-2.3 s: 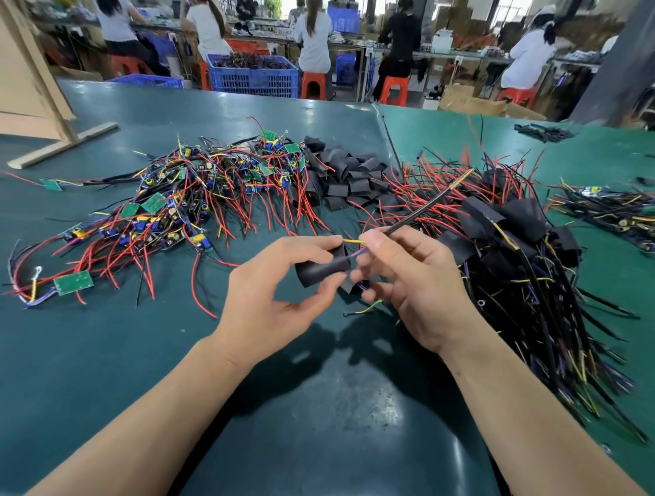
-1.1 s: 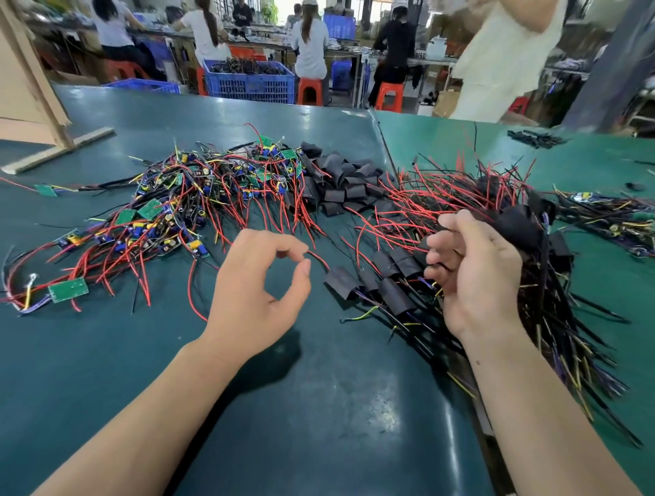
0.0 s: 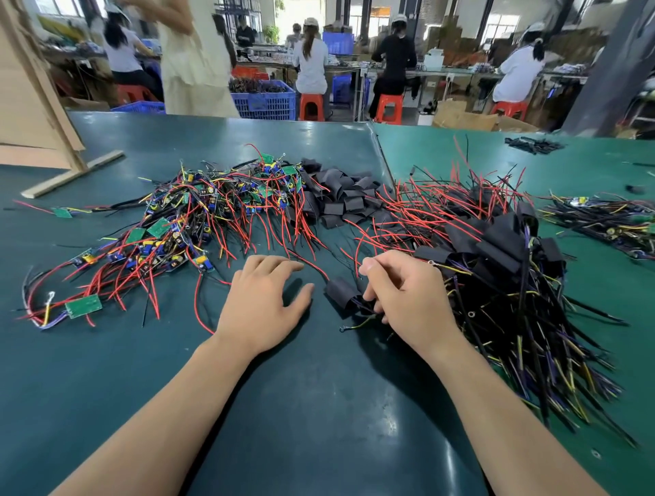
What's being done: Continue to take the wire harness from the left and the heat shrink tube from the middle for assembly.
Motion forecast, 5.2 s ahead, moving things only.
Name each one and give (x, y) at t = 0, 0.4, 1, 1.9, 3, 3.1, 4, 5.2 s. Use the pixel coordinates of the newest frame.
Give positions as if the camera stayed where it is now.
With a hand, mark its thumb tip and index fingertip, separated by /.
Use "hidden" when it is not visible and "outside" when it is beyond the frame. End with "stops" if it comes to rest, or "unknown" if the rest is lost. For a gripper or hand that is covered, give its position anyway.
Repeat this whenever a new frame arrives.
wire harness with green circuit board: hidden hidden (356, 256) (470, 246) (473, 237) (473, 236) (440, 231) (436, 223)
black heat shrink tube: hidden hidden hidden hidden hidden hidden (295, 250) (310, 266)
left hand: (308, 286)/(299, 267) (316, 283)/(311, 262) (293, 234)/(275, 238) (321, 262)/(332, 282) (329, 234)/(323, 225) (327, 235)/(324, 226) (300, 266)/(304, 239) (309, 279)/(314, 250)
right hand: (366, 262)/(363, 279) (365, 265)/(361, 283) (362, 271)/(362, 290) (350, 285)/(365, 234) (452, 224)/(465, 215) (446, 222)/(456, 218) (455, 207)/(459, 199) (440, 217)/(419, 213)

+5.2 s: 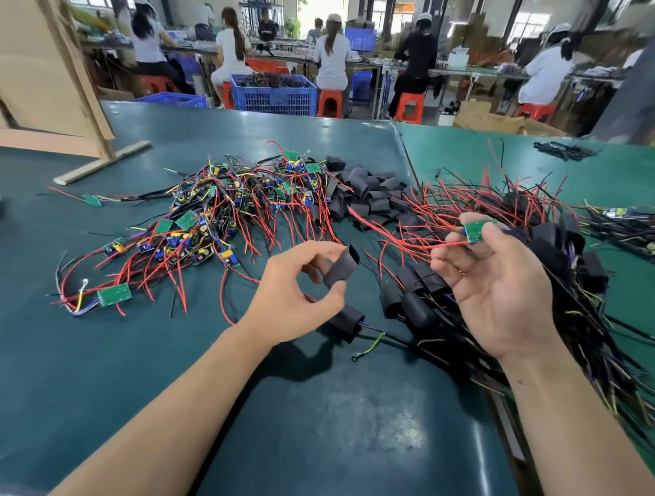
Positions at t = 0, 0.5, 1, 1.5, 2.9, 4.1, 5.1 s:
wire harness with green circuit board: (477, 231) (485, 235) (513, 233) (494, 238) (419, 255) (402, 265) (399, 270)
black heat shrink tube: (341, 267) (338, 265) (339, 268) (345, 275) (367, 280) (367, 275) (369, 274)
left hand: (339, 281)/(345, 252) (336, 279)/(342, 250) (337, 283)/(346, 254) (340, 288)/(355, 257) (367, 292)/(368, 259) (360, 286)/(367, 259) (364, 286)/(373, 262)
right hand: (480, 224)/(459, 219) (457, 236)/(464, 216) (481, 230)/(498, 210) (466, 237)/(477, 218) (434, 240)/(411, 237) (419, 272)/(420, 263) (415, 283)/(414, 271)

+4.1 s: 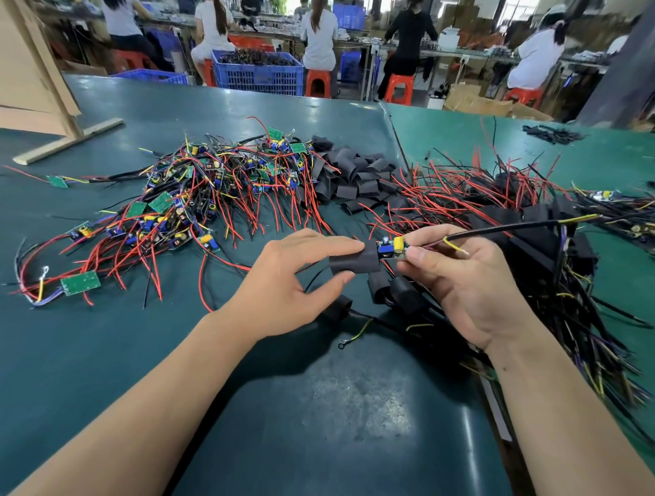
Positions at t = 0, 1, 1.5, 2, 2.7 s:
wire harness with green circuit board: (391, 248) (388, 253) (391, 266) (396, 246) (543, 222)
black heat shrink tube: (354, 259) (357, 258) (363, 266) (366, 251) (532, 203)
left hand: (347, 270)/(355, 241) (351, 270)/(360, 244) (356, 277)/(363, 249) (357, 268)/(363, 241) (333, 244)/(337, 231)
right hand: (409, 255)/(410, 245) (405, 266)/(404, 254) (390, 273)/(394, 256) (396, 249)/(383, 242) (518, 213)/(489, 216)

